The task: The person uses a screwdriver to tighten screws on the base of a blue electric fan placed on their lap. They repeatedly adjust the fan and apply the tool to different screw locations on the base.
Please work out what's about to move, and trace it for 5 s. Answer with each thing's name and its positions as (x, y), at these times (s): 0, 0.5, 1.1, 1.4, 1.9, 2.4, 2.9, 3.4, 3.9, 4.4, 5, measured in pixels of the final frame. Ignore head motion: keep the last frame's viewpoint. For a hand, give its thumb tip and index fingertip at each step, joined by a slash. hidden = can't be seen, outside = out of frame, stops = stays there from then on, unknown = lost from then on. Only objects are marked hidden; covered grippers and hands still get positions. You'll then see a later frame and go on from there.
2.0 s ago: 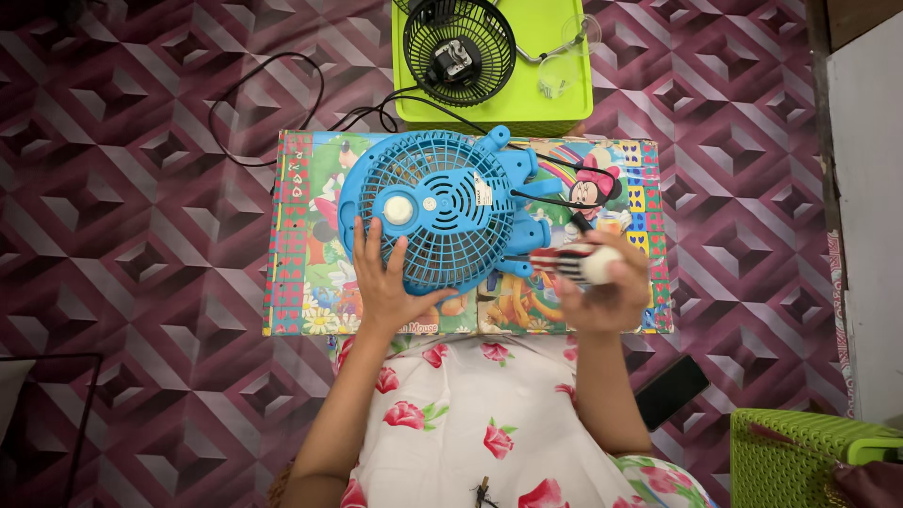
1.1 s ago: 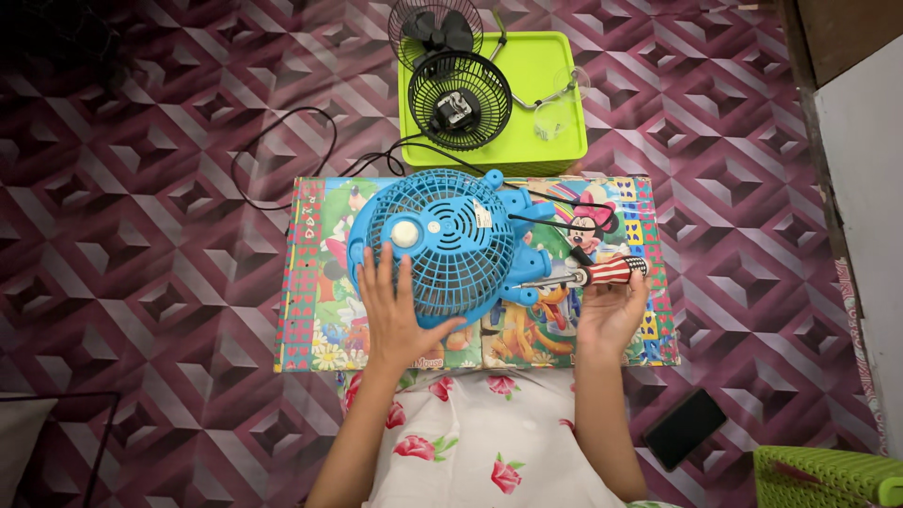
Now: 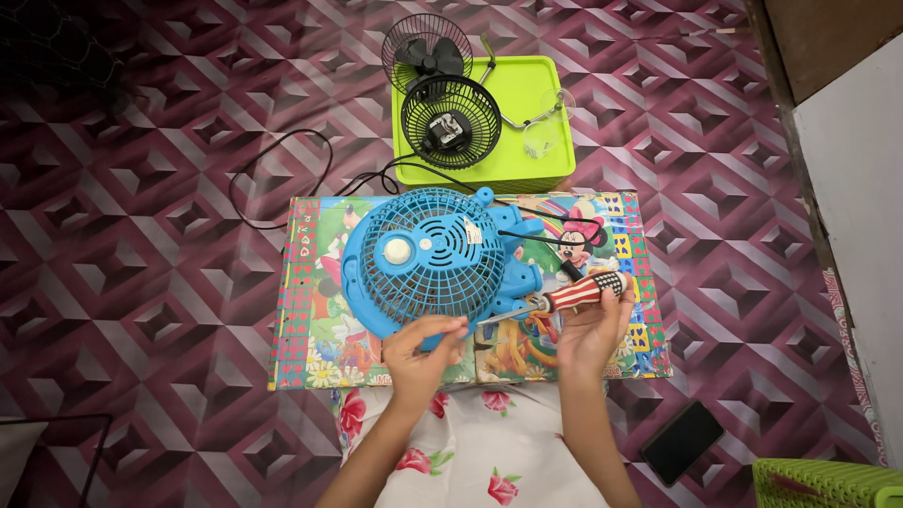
blue electric fan: (433, 267) (433, 267) (433, 267) (433, 267) (433, 267) (433, 267) (433, 267) (413, 278) stops
screwdriver with stars-and-stripes handle: (559, 299) (601, 288) (648, 268) (637, 270) (640, 274) (641, 279) (633, 296) (588, 315) (558, 316) (534, 311) (531, 307)
small metal screw: (464, 323) (438, 303) hidden hidden hidden hidden hidden hidden hidden hidden hidden
left hand: (460, 330)/(458, 319) (434, 312)/(429, 299) (483, 156)/(503, 150) (529, 133)/(552, 129) (542, 142)/(559, 133) (454, 270)/(470, 225) (477, 383)/(491, 374) (463, 321)/(452, 284) (461, 330)/(454, 296) stops
right hand: (611, 291)/(623, 274) (654, 287)/(654, 274) (695, 271)/(684, 264) (687, 266)/(687, 258) (688, 269)/(687, 258) (686, 277)/(681, 266) (686, 296)/(702, 287) (611, 315)/(671, 303) (563, 324)/(611, 309) (528, 323)/(561, 305) (537, 323)/(552, 301)

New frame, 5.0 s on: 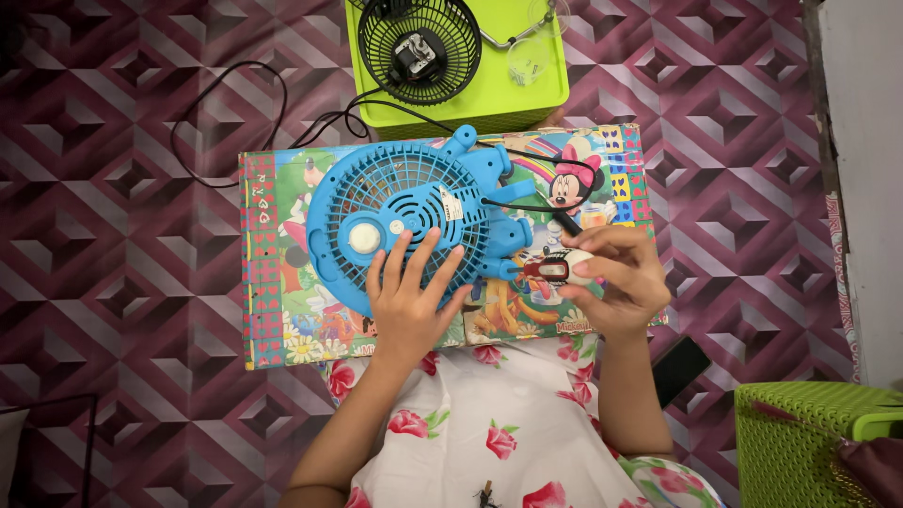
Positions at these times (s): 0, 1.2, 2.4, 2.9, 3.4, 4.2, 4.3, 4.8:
right hand: (560, 286)/(575, 260) (548, 292)/(573, 260) (547, 278)/(572, 250) (521, 290)/(566, 248) (542, 269)/(584, 243) (548, 268)/(593, 237) (563, 278)/(592, 250) (553, 281)/(595, 248)

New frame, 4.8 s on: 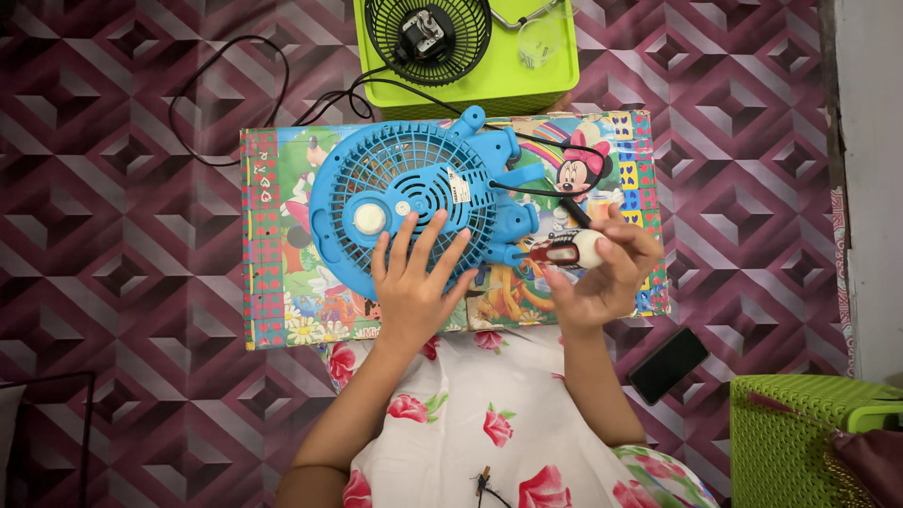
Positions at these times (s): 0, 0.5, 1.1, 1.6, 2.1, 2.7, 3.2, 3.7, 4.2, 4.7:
blue electric fan: (411, 209) (410, 210) (411, 212) (419, 207) (419, 207) (419, 207) (419, 207) (419, 207) (429, 206) (429, 210)
screwdriver with stars-and-stripes handle: (559, 253) (551, 246) (625, 235) (584, 234) (601, 223) (649, 194) (643, 183) (646, 184) (645, 194) (649, 198)
small metal screw: hidden hidden (508, 254) (495, 260) (488, 262) hidden hidden hidden hidden hidden
left hand: (471, 269)/(465, 234) (471, 271)/(464, 234) (470, 277)/(464, 237) (498, 285)/(490, 252) (478, 270)/(481, 261) (537, 76)/(552, 63) (548, 23)/(569, 21) (511, 86)/(531, 36) (512, 251)/(503, 177) (479, 260)/(481, 179)
right hand: (557, 270)/(601, 238) (538, 249)/(604, 227) (660, 237)/(731, 218) (639, 225)/(643, 210) (659, 216)/(661, 201) (702, 186)/(702, 173) (691, 173)/(703, 160) (696, 175)/(707, 161) (696, 186)/(700, 172) (699, 186)/(702, 171)

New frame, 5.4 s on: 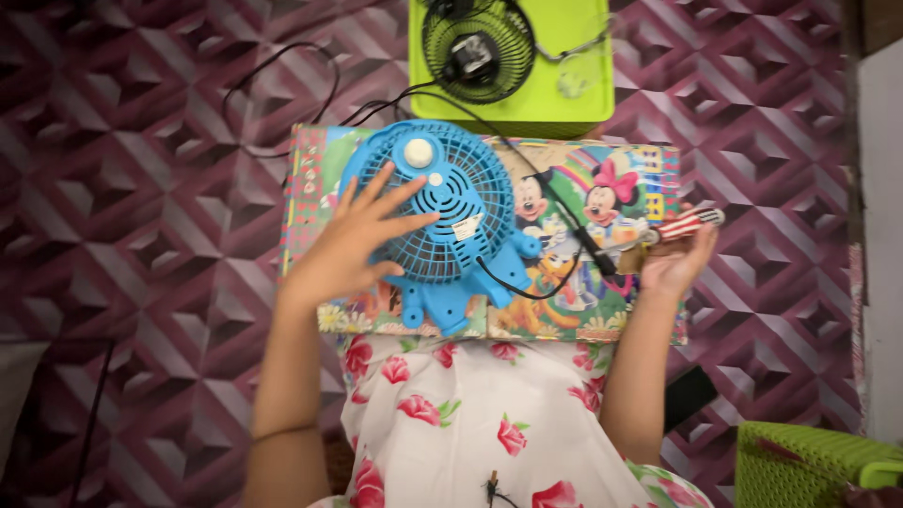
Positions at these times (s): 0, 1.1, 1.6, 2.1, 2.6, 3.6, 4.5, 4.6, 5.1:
blue electric fan: (435, 216) (447, 199) (448, 194) stops
screwdriver with stars-and-stripes handle: (663, 231) (682, 242) (577, 300) (509, 288) (490, 281) (470, 269) (462, 279) (469, 285) (473, 271)
left hand: (397, 274)/(436, 215) (470, 320)/(392, 247) (473, 313)/(394, 245) (476, 314)/(397, 246) (474, 314)/(397, 245) (472, 306)/(394, 241) stops
right hand: (712, 223)/(709, 207) (743, 235)/(715, 221) (597, 300)/(666, 268) (510, 308)/(567, 278) (484, 302)/(526, 266) (475, 296)/(490, 259) (453, 331)/(472, 261) (448, 320)/(475, 260) (460, 288)/(483, 251)

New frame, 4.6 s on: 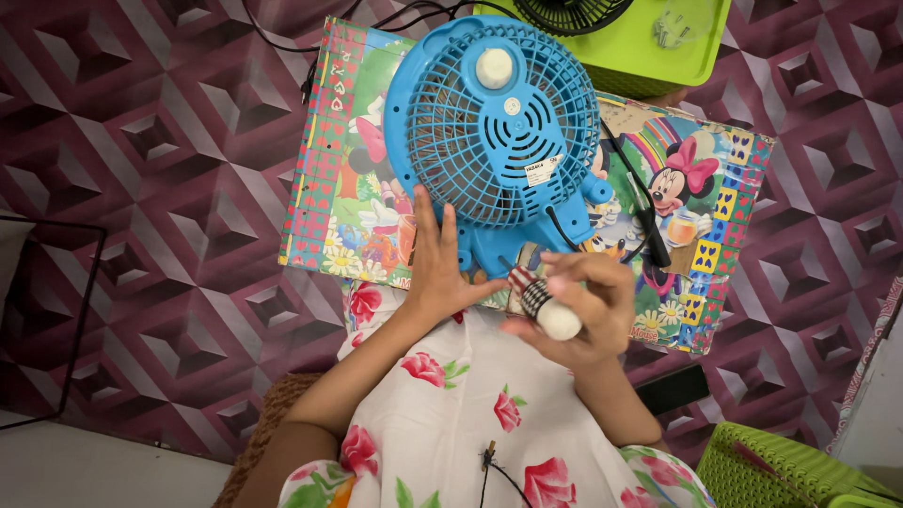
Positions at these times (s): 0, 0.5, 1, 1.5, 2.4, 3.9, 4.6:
blue electric fan: (494, 138) (495, 142) (498, 142) (502, 147) (503, 155) (493, 144) hidden
screwdriver with stars-and-stripes handle: (535, 296) (544, 283) (649, 273) (729, 299) (712, 350) (566, 320) (514, 280)
left hand: (509, 282)/(445, 204) (512, 286)/(448, 208) (512, 285)/(452, 204) (495, 284)/(441, 192) (544, 294)/(558, 276) (481, 283)/(414, 204) unknown
right hand: (498, 325)/(553, 274) (520, 293)/(567, 267) (697, 285)/(770, 267) (836, 328)/(885, 312) (809, 356)/(881, 361) (579, 341)/(635, 342) (505, 292)/(543, 289)

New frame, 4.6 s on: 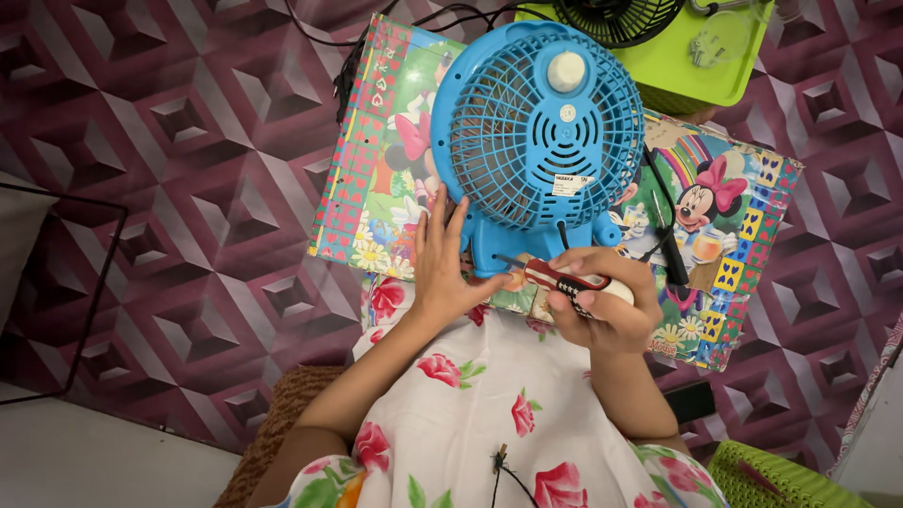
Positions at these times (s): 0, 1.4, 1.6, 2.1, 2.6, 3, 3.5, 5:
screwdriver with stars-and-stripes handle: (562, 282) (512, 276) hidden hidden hidden hidden hidden hidden
right hand: (551, 293)/(592, 293) (498, 300)/(532, 270) (540, 312)/(517, 287) (514, 305)/(521, 294) (517, 293)/(519, 277) (521, 327)/(506, 307) (525, 322)/(524, 289) (527, 323)/(526, 292)

